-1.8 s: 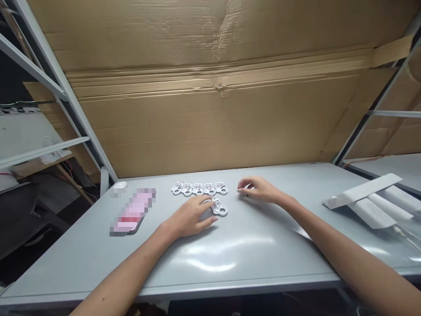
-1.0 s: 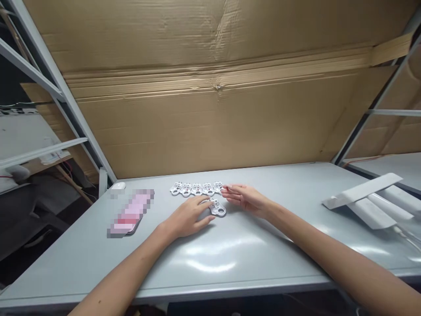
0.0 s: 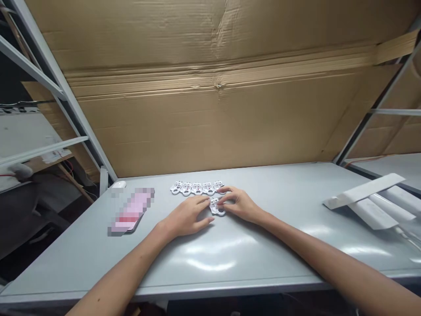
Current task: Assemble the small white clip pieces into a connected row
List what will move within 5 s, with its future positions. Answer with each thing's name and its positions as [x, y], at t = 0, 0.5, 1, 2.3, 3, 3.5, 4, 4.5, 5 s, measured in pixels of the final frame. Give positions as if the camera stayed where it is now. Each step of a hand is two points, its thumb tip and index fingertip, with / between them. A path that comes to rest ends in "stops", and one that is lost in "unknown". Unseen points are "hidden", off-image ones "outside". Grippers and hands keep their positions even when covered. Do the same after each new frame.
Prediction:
white plastic ring clip: [216, 207] [217, 207] [218, 208] [229, 184] stops
left hand: [213, 219]/[215, 206] [213, 220]/[215, 206] [207, 212]/[209, 199] [191, 200]/[184, 189] [200, 203]/[191, 187] [201, 202]/[191, 188] [202, 201]/[192, 188] [210, 213]/[209, 200] [210, 215]/[212, 208]
right hand: [220, 205]/[217, 208] [220, 202]/[212, 203] [221, 219]/[210, 207] [227, 200]/[224, 192] [220, 210]/[217, 194] [217, 211]/[215, 193] [217, 209]/[215, 193] [251, 182]/[249, 185] [246, 191]/[245, 193]

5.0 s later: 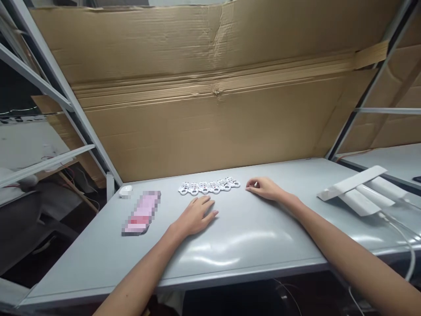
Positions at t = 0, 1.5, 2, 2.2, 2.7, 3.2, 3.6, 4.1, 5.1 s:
left hand: [217, 212]/[217, 205] [191, 196]/[185, 193] [217, 216]/[219, 206] [218, 218]/[218, 205] [218, 220]/[217, 205] [216, 219]/[216, 203] [215, 215]/[216, 206] [187, 194]/[186, 188] [192, 191]/[187, 179]
right hand: [248, 189]/[247, 191] [227, 206]/[221, 191] [225, 216]/[218, 203] [225, 216]/[217, 201] stops

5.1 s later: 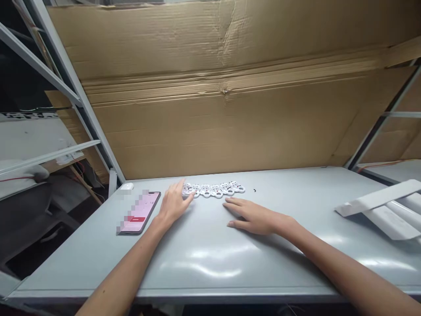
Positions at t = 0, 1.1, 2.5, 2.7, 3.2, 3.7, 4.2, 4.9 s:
white plastic ring clip: [187, 190] [220, 214] [216, 212] [216, 212] [214, 213] [207, 210] [181, 197] [184, 190]
left hand: [193, 193]/[188, 180] [224, 225]/[223, 211] [220, 222]/[217, 209] [219, 222]/[216, 211] [216, 223]/[218, 210] [212, 218]/[210, 204] [185, 199]/[181, 195] [189, 194]/[189, 185]
right hand: [228, 226]/[223, 207] [225, 215]/[220, 216] [238, 189]/[235, 186] [237, 186]/[234, 186] [256, 182]/[253, 182] [257, 192]/[255, 195] [226, 222]/[218, 214] [227, 223]/[218, 214]

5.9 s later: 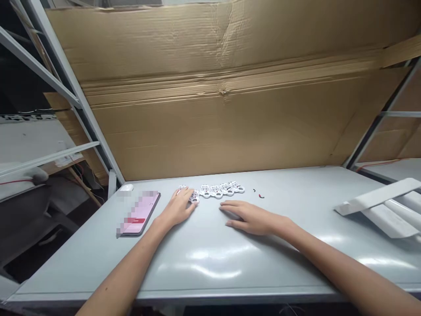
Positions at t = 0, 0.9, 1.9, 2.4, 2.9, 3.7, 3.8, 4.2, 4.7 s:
white plastic ring clip: [194, 197] [220, 214] [221, 215] [220, 215] [220, 215] [220, 216] [219, 216] [195, 199] [193, 193]
small red piece: hidden hidden hidden [237, 191] [232, 191] [241, 184] [248, 185] [255, 193] [254, 197]
left hand: [196, 202]/[197, 193] [224, 222]/[221, 213] [225, 224]/[221, 214] [225, 224]/[221, 214] [225, 224]/[221, 214] [223, 224]/[226, 209] [221, 222]/[225, 208] [199, 203]/[201, 193] [196, 198]/[198, 190]
right hand: [227, 225]/[218, 214] [226, 213]/[224, 215] [236, 184]/[233, 189] [240, 195]/[236, 198] [238, 188]/[234, 188] [243, 186]/[238, 179] [250, 187]/[244, 183] [258, 195]/[255, 197] [226, 216]/[220, 216]

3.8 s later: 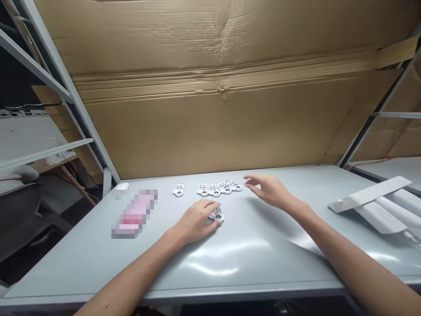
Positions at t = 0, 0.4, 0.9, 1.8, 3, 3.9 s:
white plastic ring clip: [217, 214] [192, 197] [190, 192] stops
white plastic ring clip: [203, 189] [203, 189] [203, 189] [203, 189] [208, 208] [220, 213]
small red piece: [245, 183] [252, 191] [252, 195] stops
left hand: [218, 221]/[222, 207] [197, 201]/[198, 192] [194, 197]/[196, 188] [192, 194]/[194, 187] [212, 213]/[207, 203] [223, 222]/[220, 210]
right hand: [247, 185]/[241, 181] [255, 194]/[252, 195] [224, 214]/[217, 215] [221, 222]/[213, 217] [225, 212]/[219, 213] [224, 209]/[219, 214]

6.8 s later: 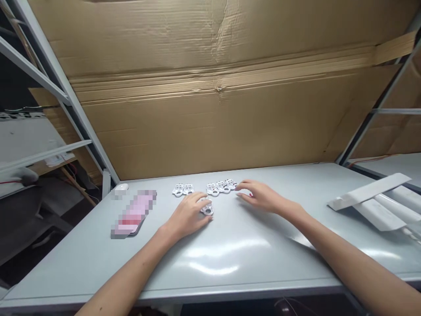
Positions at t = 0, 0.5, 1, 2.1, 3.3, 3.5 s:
white plastic ring clip: [207, 208] [204, 201] [202, 195] [200, 189] stops
white plastic ring clip: [213, 190] [213, 190] [213, 190] [213, 190] [214, 193] [217, 201]
right hand: [240, 195]/[235, 193] [230, 212]/[232, 213] unknown

